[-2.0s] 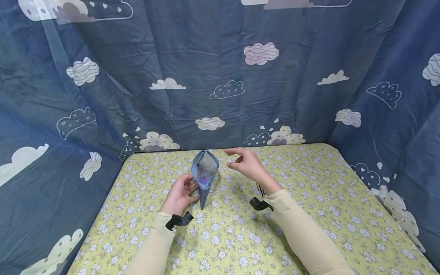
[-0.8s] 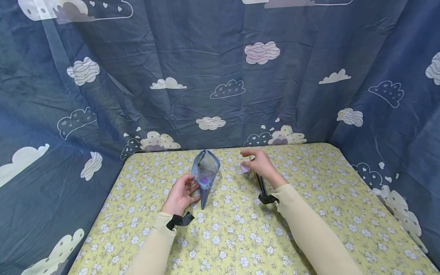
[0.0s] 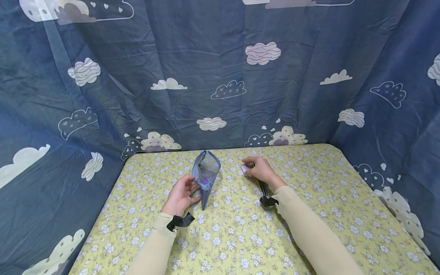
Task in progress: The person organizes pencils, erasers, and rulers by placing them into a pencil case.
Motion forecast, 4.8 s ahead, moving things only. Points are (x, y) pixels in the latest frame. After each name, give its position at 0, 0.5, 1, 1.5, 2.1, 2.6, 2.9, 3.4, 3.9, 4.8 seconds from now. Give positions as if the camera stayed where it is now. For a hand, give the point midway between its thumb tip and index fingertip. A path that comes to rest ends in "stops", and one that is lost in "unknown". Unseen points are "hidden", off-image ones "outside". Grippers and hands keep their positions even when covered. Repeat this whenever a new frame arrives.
pink eraser: (245, 168) (244, 169) (244, 169) (245, 169) (244, 168) (242, 167) (241, 166) (239, 164) (235, 163) (218, 165)
right hand: (249, 166) (249, 168) (248, 169) (248, 167) (247, 166) (245, 165) (244, 165) (242, 163) (238, 163) (222, 164)

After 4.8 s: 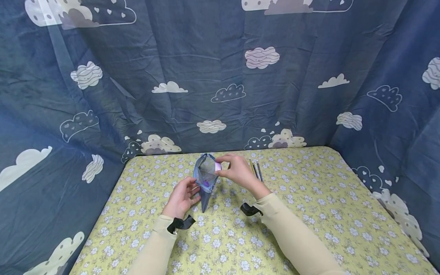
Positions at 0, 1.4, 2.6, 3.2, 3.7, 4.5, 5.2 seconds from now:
pink eraser: (218, 167) (209, 180) stops
right hand: (222, 166) (221, 163) (255, 158) (265, 164) (267, 170) stops

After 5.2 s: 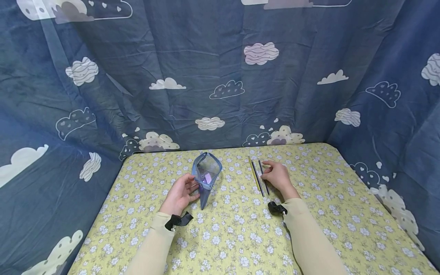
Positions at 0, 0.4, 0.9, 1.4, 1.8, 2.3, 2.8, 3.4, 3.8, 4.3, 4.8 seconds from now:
dark blue pencil with white end: (264, 177) (266, 178) (262, 173) (257, 166) (252, 165) (245, 161) (237, 162) (225, 169) (222, 171) (220, 171) (216, 171)
right hand: (267, 168) (270, 167) (267, 164) (264, 160) (259, 157) (251, 154) (242, 155) (230, 161) (227, 163) (224, 163) (220, 163)

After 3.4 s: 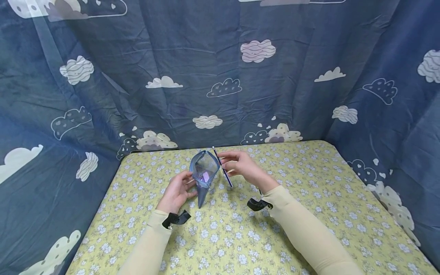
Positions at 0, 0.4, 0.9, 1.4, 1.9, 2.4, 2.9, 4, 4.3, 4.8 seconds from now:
dark blue pencil with white end: (223, 167) (219, 170) (217, 170) (214, 170) (210, 170) (206, 172) (199, 171) stops
right hand: (228, 159) (224, 162) (222, 161) (217, 161) (214, 163) (210, 165) (213, 162) (234, 154) (240, 155) (250, 163)

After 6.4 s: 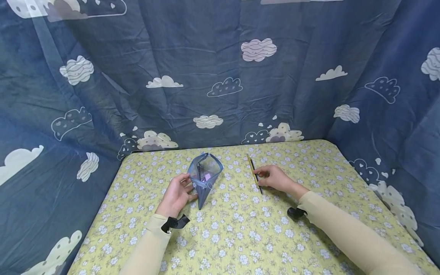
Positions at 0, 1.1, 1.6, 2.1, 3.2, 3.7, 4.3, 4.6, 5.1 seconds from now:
blue pencil: (256, 176) (261, 172) (263, 173) (261, 171) (259, 177) (260, 179) (257, 179) (253, 179) (244, 176)
right hand: (261, 177) (264, 175) (265, 172) (265, 172) (263, 173) (262, 174) (259, 173) (257, 173) (249, 172)

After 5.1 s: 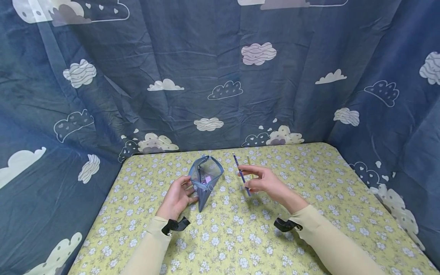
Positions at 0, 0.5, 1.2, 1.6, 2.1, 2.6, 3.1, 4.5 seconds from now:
blue pencil: (242, 175) (233, 174) (222, 174) (218, 172) (216, 171) (212, 172) (210, 171) (205, 177)
right hand: (249, 174) (241, 173) (230, 172) (226, 170) (223, 169) (220, 170) (218, 169) (213, 171)

